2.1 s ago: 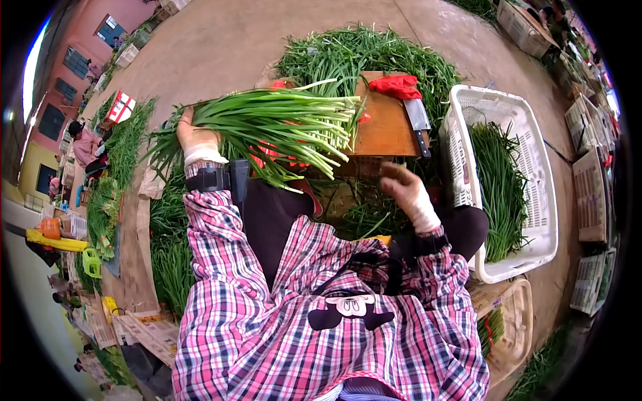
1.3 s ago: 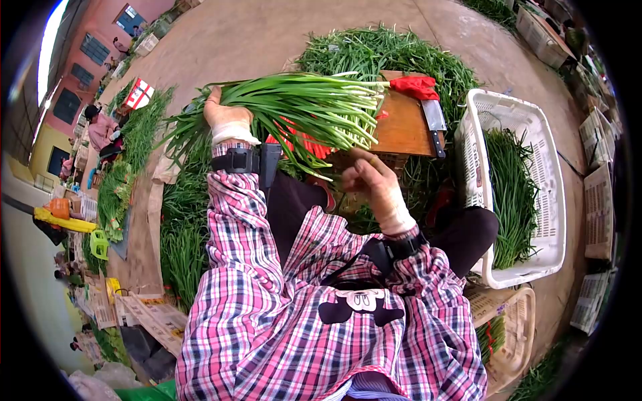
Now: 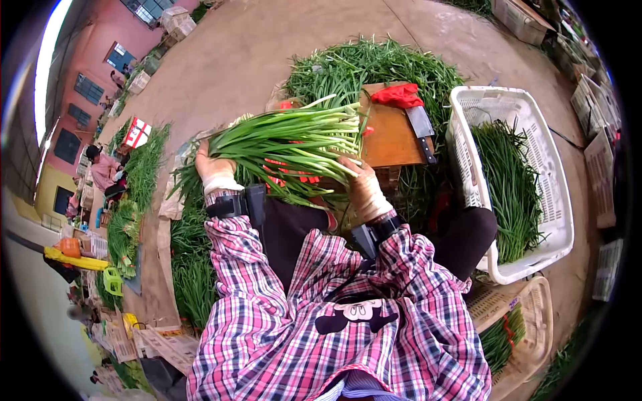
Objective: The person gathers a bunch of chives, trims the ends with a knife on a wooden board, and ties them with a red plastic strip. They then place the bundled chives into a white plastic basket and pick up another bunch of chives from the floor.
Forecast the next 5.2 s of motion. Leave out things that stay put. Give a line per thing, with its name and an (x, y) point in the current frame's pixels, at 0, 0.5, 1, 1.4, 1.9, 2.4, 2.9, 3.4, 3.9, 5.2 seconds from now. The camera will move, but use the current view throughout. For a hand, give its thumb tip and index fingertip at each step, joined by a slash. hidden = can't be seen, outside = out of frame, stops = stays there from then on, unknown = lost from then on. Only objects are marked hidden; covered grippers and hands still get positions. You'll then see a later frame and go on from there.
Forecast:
bunch of green chives: (276, 143) (274, 155) (283, 155) (280, 157) (287, 165) (289, 168) (284, 166) (285, 157) (267, 159) (274, 154)
left hand: (200, 136)/(210, 130) (208, 132)/(218, 128) (213, 137)/(227, 129) (211, 136)/(225, 128) (222, 140)/(234, 138) (227, 142)/(237, 140) (219, 144)/(236, 141) (225, 128)/(230, 124) (203, 135)/(210, 132) (227, 119)/(239, 118)
right hand: (339, 163)/(333, 157) (384, 231)/(380, 222) (360, 164)/(361, 151) (338, 161)/(343, 150) (344, 166)/(346, 150) (358, 165)/(361, 158) (399, 192)/(393, 182) (360, 212)/(353, 215) (385, 210)/(383, 211) (345, 196)/(342, 181)

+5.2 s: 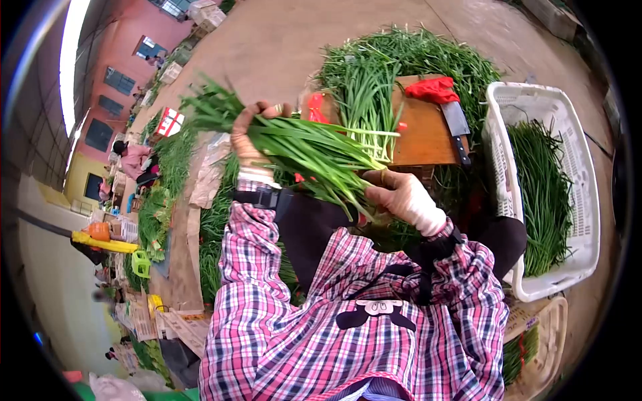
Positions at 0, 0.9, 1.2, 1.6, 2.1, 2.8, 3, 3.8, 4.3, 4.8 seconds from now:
bunch of green chives: (296, 145) (309, 154) (304, 156) (300, 153) (285, 156) (305, 154) (307, 154) (311, 156) (297, 156) (293, 159)
left hand: (248, 109)/(261, 108) (256, 108)/(274, 105) (256, 114)/(268, 112) (268, 117)/(277, 116) (233, 122)/(244, 122) (271, 107)/(279, 107) (278, 107)/(287, 108) (274, 108)/(285, 109) (277, 114)/(285, 113) (238, 118)/(247, 120)
right hand: (367, 192)/(365, 176) (377, 194)/(377, 174) (371, 178)/(376, 171) (391, 201)/(395, 205) (433, 236)/(436, 228) (361, 177)/(367, 168) (376, 169)/(380, 165) (367, 179)/(369, 164) (394, 213)/(393, 203) (416, 223)/(416, 212)

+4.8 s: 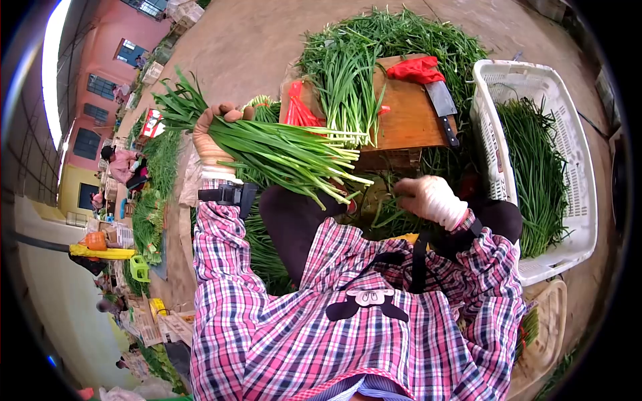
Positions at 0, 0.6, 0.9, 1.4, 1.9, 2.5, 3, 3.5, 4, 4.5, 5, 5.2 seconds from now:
bunch of green chives: (266, 147) (273, 147) (263, 145) (265, 149) (263, 148) (261, 146) (249, 137) (248, 136) (246, 107) (249, 98) (396, 129) (439, 132)
left hand: (206, 111)/(216, 112) (210, 108)/(216, 112) (200, 114)/(208, 114) (204, 113)/(209, 116) (196, 117)/(202, 120) (193, 111)/(200, 113) (169, 114)/(180, 114) (179, 110)/(186, 111) (174, 84)/(181, 82) (207, 48)/(214, 49) (425, 39)/(416, 42) (487, 64)/(469, 66)
right hand: (401, 204)/(401, 193) (349, 160)/(348, 156) (390, 186)/(391, 190) (344, 186)/(343, 174) (392, 199)/(393, 204) (359, 172)/(359, 141) (401, 195)/(400, 188) (358, 188)/(357, 196) (370, 197)/(380, 195) (410, 173)/(426, 127) (401, 130)/(380, 94) (447, 117)/(420, 105)

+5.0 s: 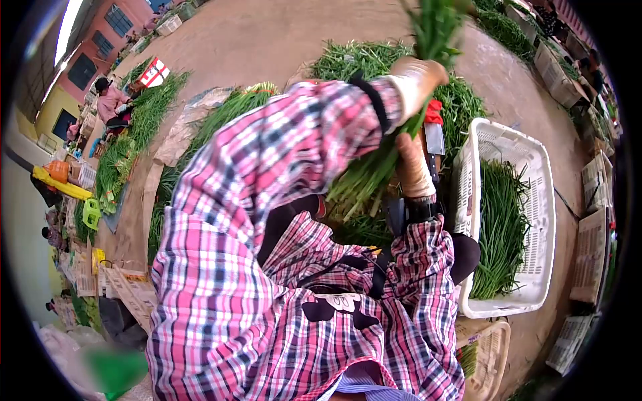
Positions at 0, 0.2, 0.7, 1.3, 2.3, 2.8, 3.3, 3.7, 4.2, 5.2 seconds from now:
bunch of green chives: (396, 140) (430, 157) (441, 179) (454, 134) (370, 101) (359, 109) (354, 103) stops
left hand: (446, 77)/(436, 77) (489, 113)/(473, 111) (311, 117)/(318, 135) (408, 173)/(408, 133) (371, 94)/(355, 103) (343, 88)/(333, 91) (368, 123)/(377, 108) (368, 127)/(371, 125) stops
right hand: (409, 137)/(394, 107) (439, 147)/(418, 131) (473, 179)/(455, 142) (447, 134)/(440, 122) (369, 76)/(367, 80) (363, 91)/(366, 94) (396, 94)/(385, 97) (381, 140)/(378, 143) (343, 155)/(339, 162) (340, 165)/(336, 169)

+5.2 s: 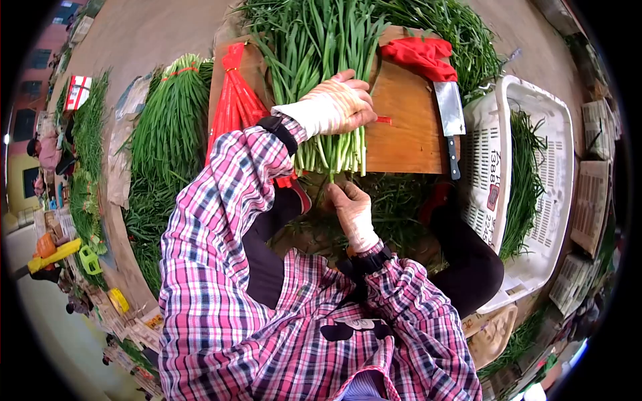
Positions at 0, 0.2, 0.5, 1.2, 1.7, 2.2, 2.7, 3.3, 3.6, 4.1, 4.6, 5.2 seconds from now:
bunch of green chives: (329, 72) (329, 72) (329, 72) (329, 72) (329, 72) (329, 72) (329, 72) (329, 72) (329, 72) (329, 72) (329, 72) (311, 84)
red plastic tie strip: (383, 120) (383, 120) (383, 120) (383, 120) (383, 120) (383, 120) (383, 120) (355, 120) (356, 114) (360, 111) (370, 116) (286, 141)
left hand: (367, 120)/(364, 118) (367, 120)/(363, 118) (363, 121)/(360, 118) (365, 113)/(363, 113) (363, 113)/(360, 114) (362, 114)/(355, 114) (361, 117)/(357, 115) (355, 113)/(354, 113) (257, 61)/(278, 57) (271, 118)/(272, 116) (269, 113)/(271, 113) (258, 117)/(255, 119)
right hand: (330, 185)/(326, 188) (326, 185)/(321, 191) (325, 180)/(318, 191) (327, 169)/(331, 151) (333, 165)/(333, 156) (389, 161)/(387, 146) (394, 131)/(396, 112) (359, 133)/(355, 126) (357, 125)/(358, 123) (361, 121)/(361, 121) (367, 126)/(367, 124) (292, 153)/(292, 145)

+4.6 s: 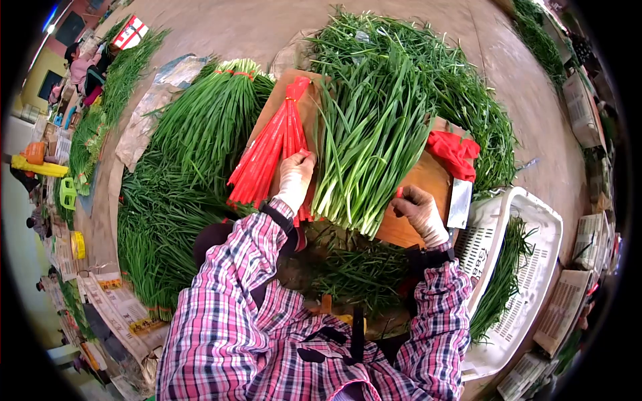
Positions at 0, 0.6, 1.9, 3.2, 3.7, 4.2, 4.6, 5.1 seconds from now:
bunch of green chives: (369, 145) (364, 150) (409, 202) (404, 192) (402, 192) (394, 190) (390, 185) (383, 214)
red plastic tie strip: (399, 192) (328, 188) (337, 203) (335, 184) (335, 188) (333, 191) hidden hidden
left hand: (313, 154)/(316, 156) (308, 156)/(304, 157) (350, 177)/(347, 176) (332, 162)/(328, 159) (328, 172)/(329, 167) (328, 177)/(328, 171) (334, 183)/(331, 184) (365, 195)/(360, 191)
right hand: (393, 200)/(393, 198) (332, 203)/(333, 195) (339, 198)/(337, 192) (338, 167)/(344, 167) (338, 170)/(345, 165) (338, 169)/(343, 165) (344, 171)/(345, 169) (338, 181)/(342, 181)

